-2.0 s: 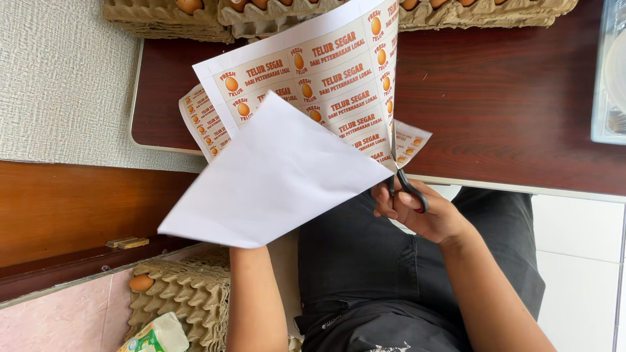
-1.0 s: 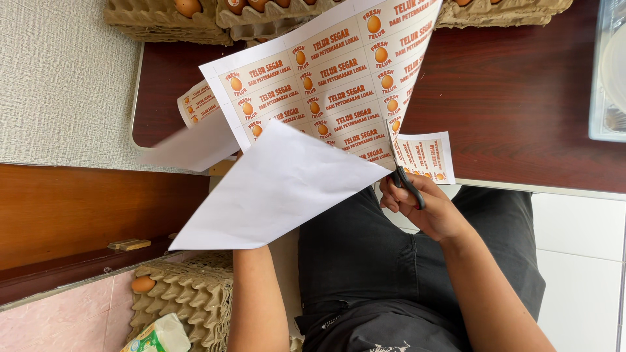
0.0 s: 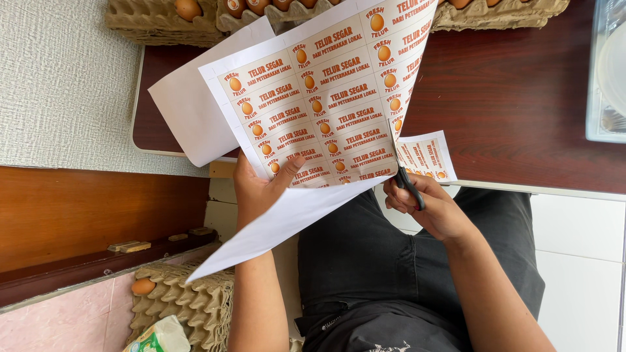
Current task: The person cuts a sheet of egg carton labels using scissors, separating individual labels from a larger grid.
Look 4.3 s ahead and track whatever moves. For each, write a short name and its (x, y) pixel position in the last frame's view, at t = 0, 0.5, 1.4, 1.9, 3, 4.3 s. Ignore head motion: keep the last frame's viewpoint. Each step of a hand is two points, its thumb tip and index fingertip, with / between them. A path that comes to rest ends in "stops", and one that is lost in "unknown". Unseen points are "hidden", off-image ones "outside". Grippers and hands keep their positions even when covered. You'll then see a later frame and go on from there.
black-handled scissors: (399, 166) (401, 168) (403, 167) (401, 167) (401, 171) (401, 182)
printed egg label sheet: (331, 158) (335, 162) (340, 167) (339, 168) (335, 156) (330, 175)
left hand: (310, 155)/(280, 136) (306, 153)/(276, 136) (304, 154)/(277, 134) (295, 149)/(275, 136) (305, 170)/(241, 115) (283, 181)/(225, 159)
right hand: (400, 192)/(399, 203) (401, 194)/(401, 205) (401, 196)/(405, 205) (402, 197)/(408, 206) (394, 197)/(397, 207) (367, 231)/(365, 224)

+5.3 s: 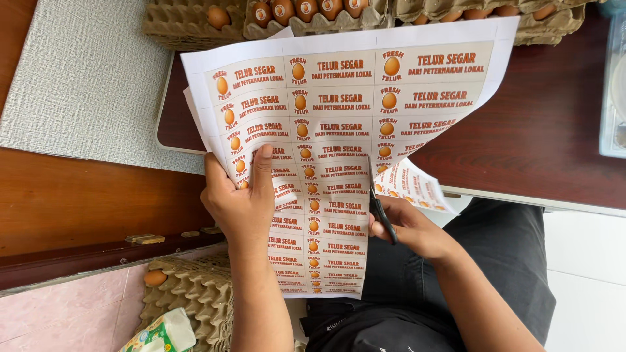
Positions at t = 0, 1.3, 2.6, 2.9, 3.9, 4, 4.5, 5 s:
black-handled scissors: (374, 198) (362, 175) (347, 167) (346, 167) (350, 171) stops
printed egg label sheet: (318, 161) (301, 158) (286, 157) (286, 158) (288, 160) (289, 158) (287, 152) (287, 157)
left hand: (265, 143)/(241, 160) (275, 153)/(223, 163) (259, 156)/(210, 176) (259, 156)/(210, 176) (262, 160)/(217, 174) stops
right hand: (371, 226)/(368, 232) (360, 193)/(348, 201) (342, 187)/(335, 199) (342, 187)/(334, 198) (342, 189)/(338, 200) (344, 190)/(340, 200) (347, 195)/(353, 205) (343, 191)/(348, 203)

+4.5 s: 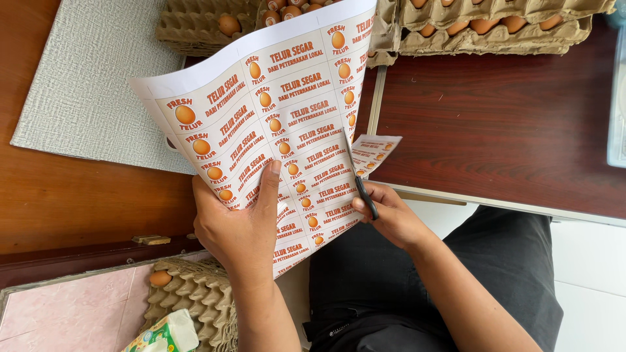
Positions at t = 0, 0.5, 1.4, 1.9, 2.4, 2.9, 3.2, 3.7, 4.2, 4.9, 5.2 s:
black-handled scissors: (356, 176) (355, 177) (358, 177) (359, 177) (360, 178) (365, 178) (365, 181) (364, 177) (368, 171) stops
printed egg label sheet: (293, 156) (294, 162) (297, 169) (299, 167) (300, 164) (305, 172) (308, 178) (307, 175) (312, 174) (319, 178) (320, 178)
left hand: (271, 162)/(227, 174) (272, 164)/(226, 174) (277, 167)/(232, 175) (278, 167)/(236, 174) (279, 168)/(237, 175) (280, 171)/(241, 173) (286, 175)/(247, 168) (289, 172)/(253, 163) (293, 176)/(263, 165) (304, 187)/(275, 170) (305, 187)/(278, 171)
right hand: (352, 200)/(357, 210) (348, 196)/(353, 207) (350, 195)/(352, 209) (350, 196)/(357, 209) (352, 196)/(357, 211) (359, 201)/(362, 214) (354, 202)/(353, 213) (359, 199)/(338, 200) (365, 189)/(348, 200) stops

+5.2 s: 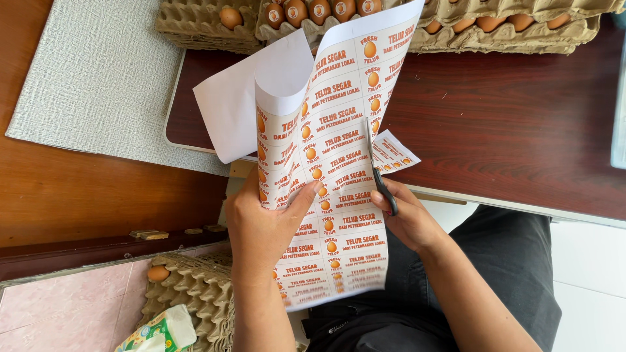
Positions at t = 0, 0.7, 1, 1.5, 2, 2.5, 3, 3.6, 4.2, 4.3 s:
left hand: (307, 183)/(280, 166) (306, 182)/(279, 167) (306, 182)/(278, 167) (308, 182)/(279, 166) (312, 184)/(282, 165) (312, 185)/(283, 168) (309, 185)/(282, 168) (311, 184)/(283, 169) (310, 188)/(283, 171) (314, 194)/(288, 176)

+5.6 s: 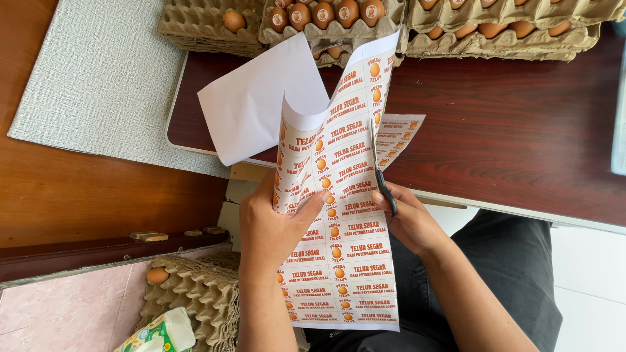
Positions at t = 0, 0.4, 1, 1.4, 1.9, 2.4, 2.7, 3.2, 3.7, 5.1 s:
printed egg label sheet: (331, 183) (333, 182) (333, 180) (333, 183) (332, 183) (331, 181) (330, 179) (330, 181) (333, 181) (341, 193)
left hand: (321, 190)/(295, 175) (323, 190)/(298, 175) (320, 188)/(293, 173) (318, 186)/(288, 169) (318, 185)/(290, 172) (320, 183)/(288, 173) (319, 184)/(287, 172) (318, 183)/(287, 172) (320, 186)/(290, 175) (330, 198)/(318, 183)
right hand: (373, 189)/(356, 198) (376, 186)/(360, 199) (372, 185)/(361, 199) (370, 185)/(363, 199) (370, 184)/(364, 198) (370, 185)/(364, 201) (369, 185)/(366, 201) (369, 185)/(369, 202) (369, 186)/(371, 203) (382, 185)/(366, 186)

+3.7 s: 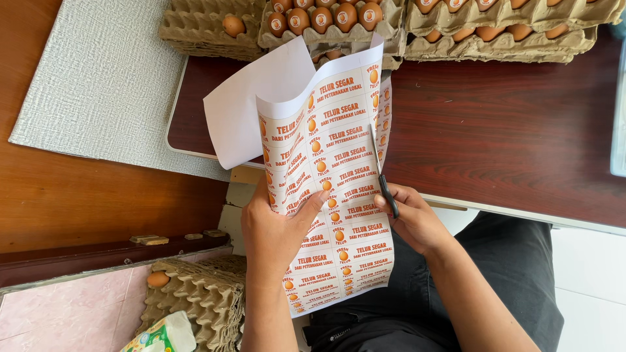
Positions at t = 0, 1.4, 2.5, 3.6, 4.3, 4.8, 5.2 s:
black-handled scissors: (380, 174) (385, 167) (390, 167) stops
printed egg label sheet: (332, 185) (340, 196) (345, 197) stops
left hand: (319, 189)/(289, 178) (330, 201)/(317, 187) (336, 197)/(319, 181) (337, 197)/(320, 183) (338, 199)/(323, 185) stops
right hand: (368, 190)/(370, 206) (381, 188)/(365, 189) (383, 185)/(371, 192) (384, 184)/(377, 197) (384, 185)/(377, 196) stops

